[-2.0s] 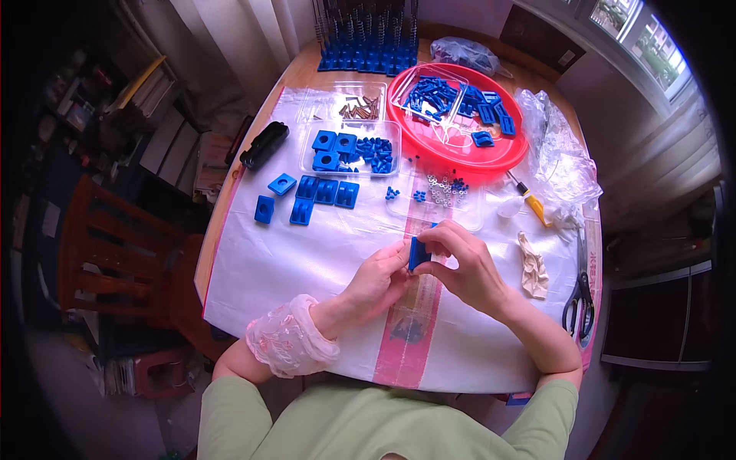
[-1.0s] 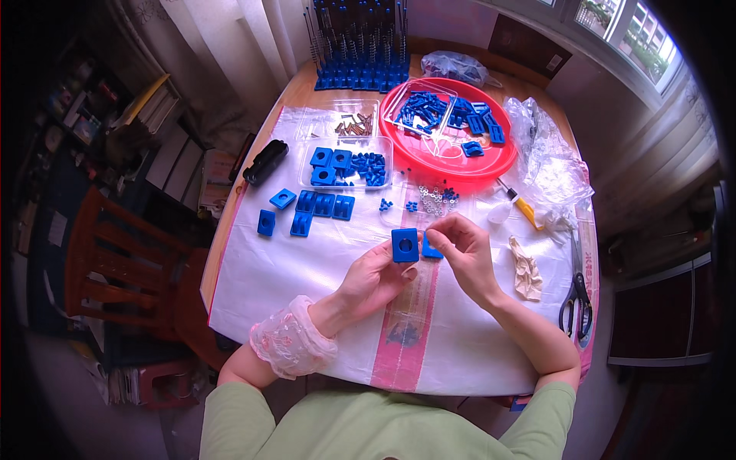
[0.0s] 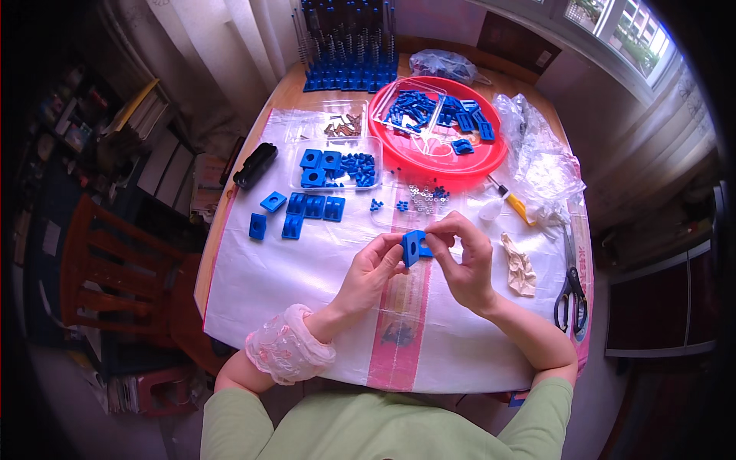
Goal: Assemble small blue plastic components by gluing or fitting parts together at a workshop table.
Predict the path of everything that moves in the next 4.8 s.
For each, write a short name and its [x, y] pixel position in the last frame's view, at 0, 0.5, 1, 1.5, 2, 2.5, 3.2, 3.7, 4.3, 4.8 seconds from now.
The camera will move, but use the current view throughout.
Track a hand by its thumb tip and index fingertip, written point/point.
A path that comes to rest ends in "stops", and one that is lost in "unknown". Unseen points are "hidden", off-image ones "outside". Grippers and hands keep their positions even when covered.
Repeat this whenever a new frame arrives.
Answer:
flat blue plate with round hole: [411, 248] [409, 250] [417, 256] [432, 276] [433, 283] [436, 289] [434, 290] [434, 288] [437, 281] [439, 292]
blue slotted plastic base: hidden hidden hidden [426, 276] [427, 285] [430, 291] [429, 292] hidden hidden hidden
left hand: [397, 246]/[409, 238] [399, 248]/[414, 242] [409, 263]/[415, 250] [421, 289]/[427, 268] [415, 295]/[431, 275] [415, 296]/[434, 282] [414, 295]/[432, 283] [422, 295]/[433, 277] [420, 286]/[434, 268] [423, 293]/[436, 280]
right hand: [428, 239]/[430, 231] [434, 271]/[439, 267] [532, 233]/[537, 234] [444, 286]/[449, 267] [443, 292]/[448, 277] [454, 292]/[467, 299] [451, 289]/[463, 289] [449, 291]/[454, 280] [445, 292]/[454, 285] [444, 297]/[451, 289]

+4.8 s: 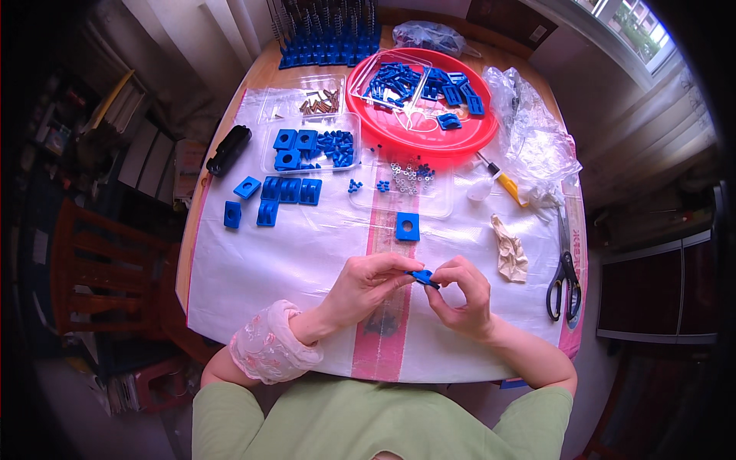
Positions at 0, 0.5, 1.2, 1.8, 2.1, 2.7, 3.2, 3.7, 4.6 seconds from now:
right hand: [430, 284]/[437, 278] [435, 276]/[442, 267] [430, 278]/[434, 273] [427, 284]/[427, 276] [424, 287]/[424, 281] stops

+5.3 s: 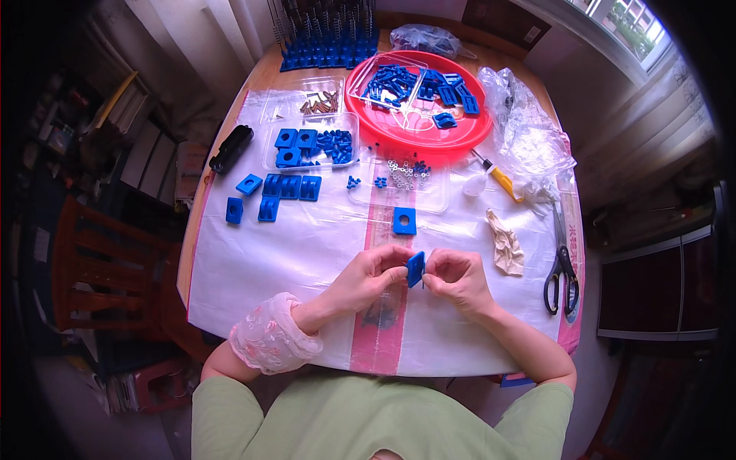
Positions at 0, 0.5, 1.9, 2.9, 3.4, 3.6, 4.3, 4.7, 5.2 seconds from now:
flat blue plate with round hole: [422, 271] [437, 260] [452, 243] [450, 246] [427, 283] [418, 278] [401, 257] [394, 239] [398, 243]
blue slotted plastic base: [414, 269] [406, 259] [404, 250] [399, 255] stops
small white glue bottle: [474, 186] [474, 186] [474, 186] [474, 186] [474, 186] [474, 186] [474, 186] [474, 186] [502, 217]
left hand: [408, 271]/[418, 255] [403, 258]/[414, 252] [395, 249]/[413, 243] [380, 243]/[388, 236] [412, 279]/[417, 290] [405, 272]/[405, 283] [390, 248]/[402, 251] [379, 233]/[404, 235] [384, 236]/[412, 241]
right hand: [424, 279]/[425, 277] [443, 259]/[438, 258] [465, 242]/[452, 239] [460, 246]/[449, 247] [440, 281]/[435, 286] [433, 276]/[430, 279] [521, 201]/[521, 188] [475, 196]/[487, 177] [492, 224]/[491, 211]

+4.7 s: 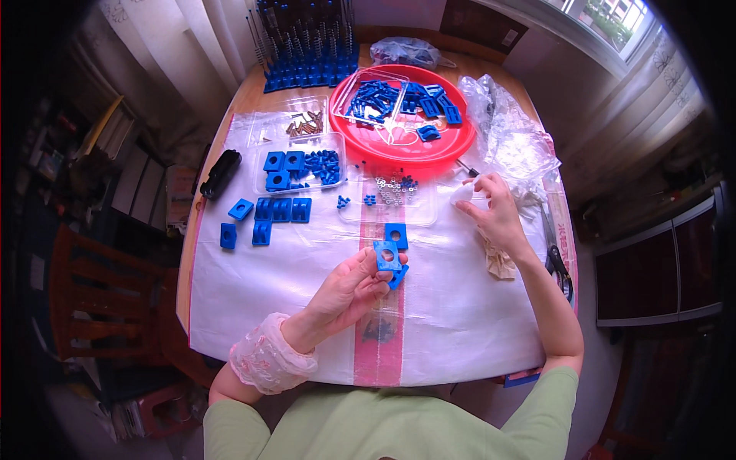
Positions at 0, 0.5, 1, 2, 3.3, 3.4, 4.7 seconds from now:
small white glue bottle: [462, 197] [490, 225] [486, 233] [497, 246] stops
right hand: [463, 206]/[473, 186] [481, 232]/[479, 220] [492, 232]/[484, 224] [495, 243]/[495, 237] stops

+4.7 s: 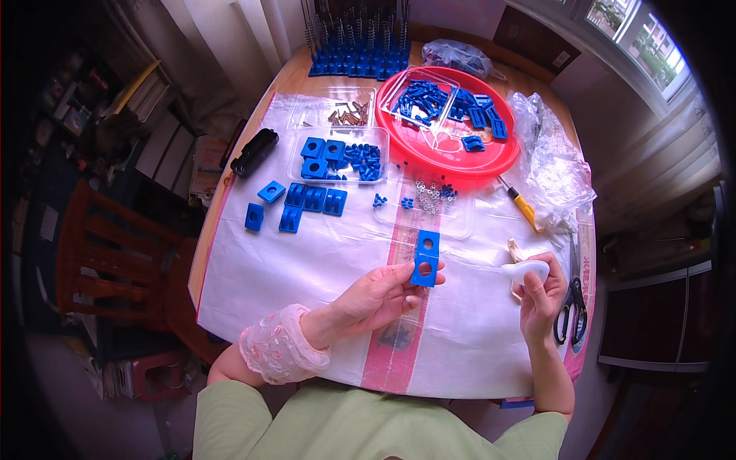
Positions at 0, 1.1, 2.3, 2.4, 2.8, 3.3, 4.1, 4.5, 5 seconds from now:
flat blue plate with round hole: [424, 270] [426, 271] [419, 261] [420, 261] [420, 261] [419, 261] [413, 252] stops
left hand: [412, 261]/[439, 265] [413, 261]/[441, 265] [403, 251]/[429, 258] [402, 251]/[428, 258] [402, 252]/[425, 262] [402, 252]/[424, 262] [395, 242]/[416, 253] stops
right hand: [529, 270]/[529, 264] [529, 269]/[529, 265] [541, 264]/[540, 258] stops

